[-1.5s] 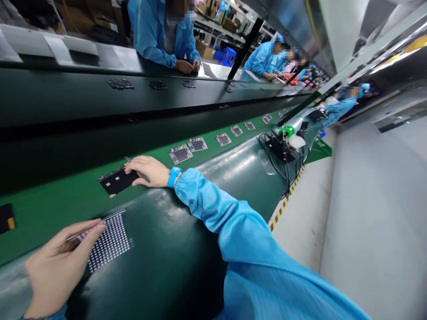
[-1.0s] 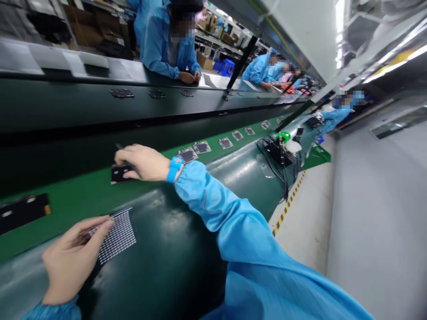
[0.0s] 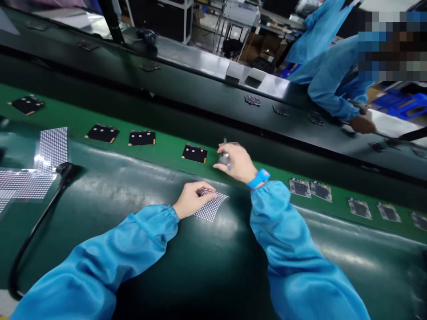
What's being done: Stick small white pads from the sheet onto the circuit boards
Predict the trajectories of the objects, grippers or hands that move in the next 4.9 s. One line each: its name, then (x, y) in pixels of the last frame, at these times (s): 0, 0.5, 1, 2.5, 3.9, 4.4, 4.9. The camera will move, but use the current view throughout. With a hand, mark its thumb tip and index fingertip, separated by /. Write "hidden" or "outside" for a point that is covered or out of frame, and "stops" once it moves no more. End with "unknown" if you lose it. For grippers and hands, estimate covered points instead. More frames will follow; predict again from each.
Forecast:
sheet of small white pads: (211, 206) (203, 203) (220, 206) (229, 202) stops
metal tweezers: (227, 154) (208, 142) (244, 195) (276, 192) (272, 167) (270, 164) (276, 167)
circuit board with black back: (225, 158) (253, 169) (294, 185) stops
circuit board with black back: (194, 154) (207, 142) (263, 169) stops
left hand: (216, 194)/(215, 192) (206, 192)/(205, 190) (222, 197)/(220, 193) (231, 194)/(230, 192) stops
right hand: (215, 166)/(218, 155) (197, 151)/(199, 143) (228, 200)/(234, 196) (261, 193)/(261, 191) (260, 165)/(263, 168) (258, 162)/(263, 164) (262, 164)/(267, 167)

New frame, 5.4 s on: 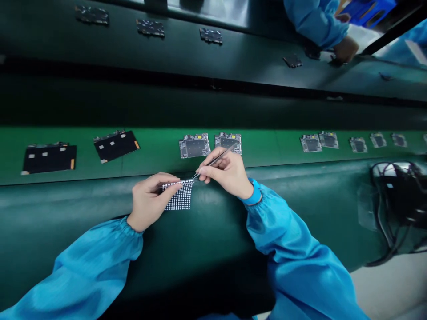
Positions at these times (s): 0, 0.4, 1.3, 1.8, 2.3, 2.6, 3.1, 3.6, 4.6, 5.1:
sheet of small white pads: (179, 196) (179, 196) (179, 196) (180, 196) (179, 196) (179, 199) (142, 222) (116, 236) (95, 237) (107, 233)
metal tweezers: (215, 160) (214, 161) (220, 126) (225, 126) (231, 129) (186, 138) (189, 144) (199, 138) (156, 154) (156, 156)
circuit board with black back: (116, 146) (116, 146) (116, 146) (116, 146) (116, 146) (116, 146) (163, 154) (171, 148) (191, 141) (191, 141)
circuit board with black back: (49, 158) (49, 158) (49, 158) (49, 158) (49, 158) (49, 158) (49, 158) (49, 158) (100, 168) (123, 163)
left hand: (179, 184)/(179, 181) (180, 184)/(179, 181) (180, 184)/(179, 182) (179, 185)/(179, 182) (180, 185)/(178, 182) (181, 185)/(179, 183) (138, 211)/(137, 205) (113, 225)/(113, 219) (90, 226)/(95, 218) unknown
right hand: (198, 170)/(206, 165) (196, 172)/(205, 167) (204, 127)/(213, 129) (209, 129)/(216, 131) (217, 129)/(223, 130) (180, 149)/(179, 138) (182, 157)/(183, 145) (182, 153)/(186, 139) (151, 162)/(148, 154) (151, 163)/(152, 157)

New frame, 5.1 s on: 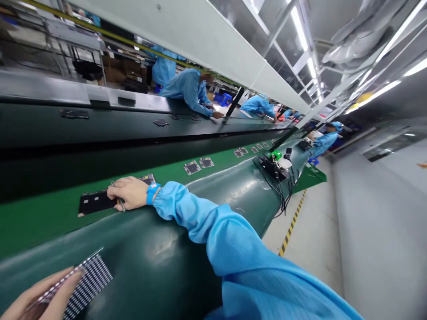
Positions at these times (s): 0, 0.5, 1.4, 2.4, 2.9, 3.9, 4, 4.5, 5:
sheet of small white pads: (84, 278) (92, 276) (156, 209) stops
metal tweezers: (119, 197) (98, 177) (176, 175) (175, 178) (177, 172) (180, 163) (181, 163) (185, 161) (173, 178)
circuit board with black back: (97, 202) (97, 183) (164, 176) stops
right hand: (115, 205)/(116, 199) (81, 197)/(82, 182) (168, 182)/(167, 180) (167, 185)/(169, 184) (169, 176)/(171, 175) (172, 166)/(174, 165) (173, 166)/(175, 165) (176, 166)/(178, 164) (166, 185)/(168, 184)

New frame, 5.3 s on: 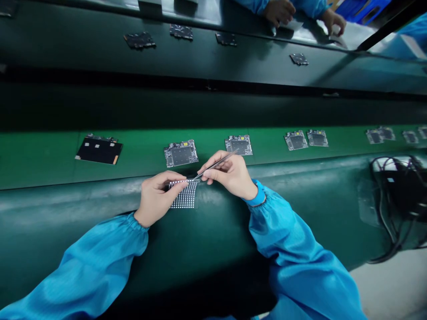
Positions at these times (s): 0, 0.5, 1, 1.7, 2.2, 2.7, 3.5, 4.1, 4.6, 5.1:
sheet of small white pads: (183, 194) (184, 195) (183, 195) (184, 194) (184, 194) (185, 197) (66, 251) (71, 242) (149, 192) (152, 191)
metal tweezers: (216, 164) (214, 161) (216, 161) (211, 133) (217, 137) (201, 142) (86, 153) (47, 134) (178, 155) (175, 160)
circuit board with black back: hidden (5, 164) (5, 164) (5, 164) (5, 164) (5, 164) (36, 161) (108, 151) stops
left hand: (185, 182)/(185, 179) (186, 182)/(184, 180) (185, 182)/(184, 180) (185, 182)/(185, 180) (185, 182)/(185, 180) (187, 184)/(185, 182) (63, 239)/(59, 237) (64, 232)/(63, 226) (147, 178)/(147, 175) (152, 179)/(152, 176)
right hand: (202, 174)/(205, 170) (200, 170)/(205, 164) (200, 172)/(204, 167) (195, 137)/(203, 136) (203, 141)/(208, 139) (196, 137)/(191, 135) (80, 168)/(74, 153) (17, 145)/(21, 127) (159, 163)/(165, 156) (156, 170)/(167, 164)

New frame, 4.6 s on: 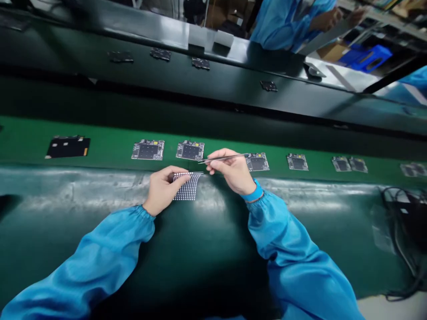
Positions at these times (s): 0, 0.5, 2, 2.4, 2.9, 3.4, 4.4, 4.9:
metal tweezers: (222, 158) (217, 162) (222, 138) (218, 154) (214, 160) (202, 136) (207, 138) (215, 140)
right hand: (209, 162)/(210, 158) (204, 167)/(209, 165) (210, 142)/(214, 141) (206, 157)/(210, 156) (203, 166)/(206, 164) (188, 140)/(195, 140) (196, 142)/(199, 141) (204, 144)/(206, 143)

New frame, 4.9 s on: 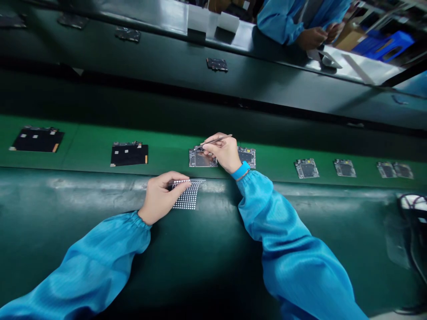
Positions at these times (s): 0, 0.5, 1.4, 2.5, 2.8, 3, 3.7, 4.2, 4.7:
sheet of small white pads: (186, 195) (186, 195) (181, 199) (118, 213) (132, 211) (156, 205) (179, 198) stops
metal tweezers: (216, 140) (219, 143) (185, 148) (118, 118) (144, 136) (188, 152) (203, 170) (204, 171) (222, 149)
circuit board with black back: (37, 140) (37, 140) (37, 140) (138, 111) (154, 145) stops
left hand: (189, 182)/(187, 180) (188, 182)/(187, 180) (182, 188)/(181, 185) (115, 203)/(114, 198) (131, 199)/(131, 194) (157, 190)/(156, 187) (181, 185)/(180, 184) stops
right hand: (203, 145)/(205, 143) (208, 146)/(211, 145) (173, 160)/(175, 150) (100, 139)/(101, 123) (118, 138)/(116, 128) (174, 153)/(170, 156) (190, 178)/(193, 176) (191, 177)/(193, 175) (210, 150)/(211, 148)

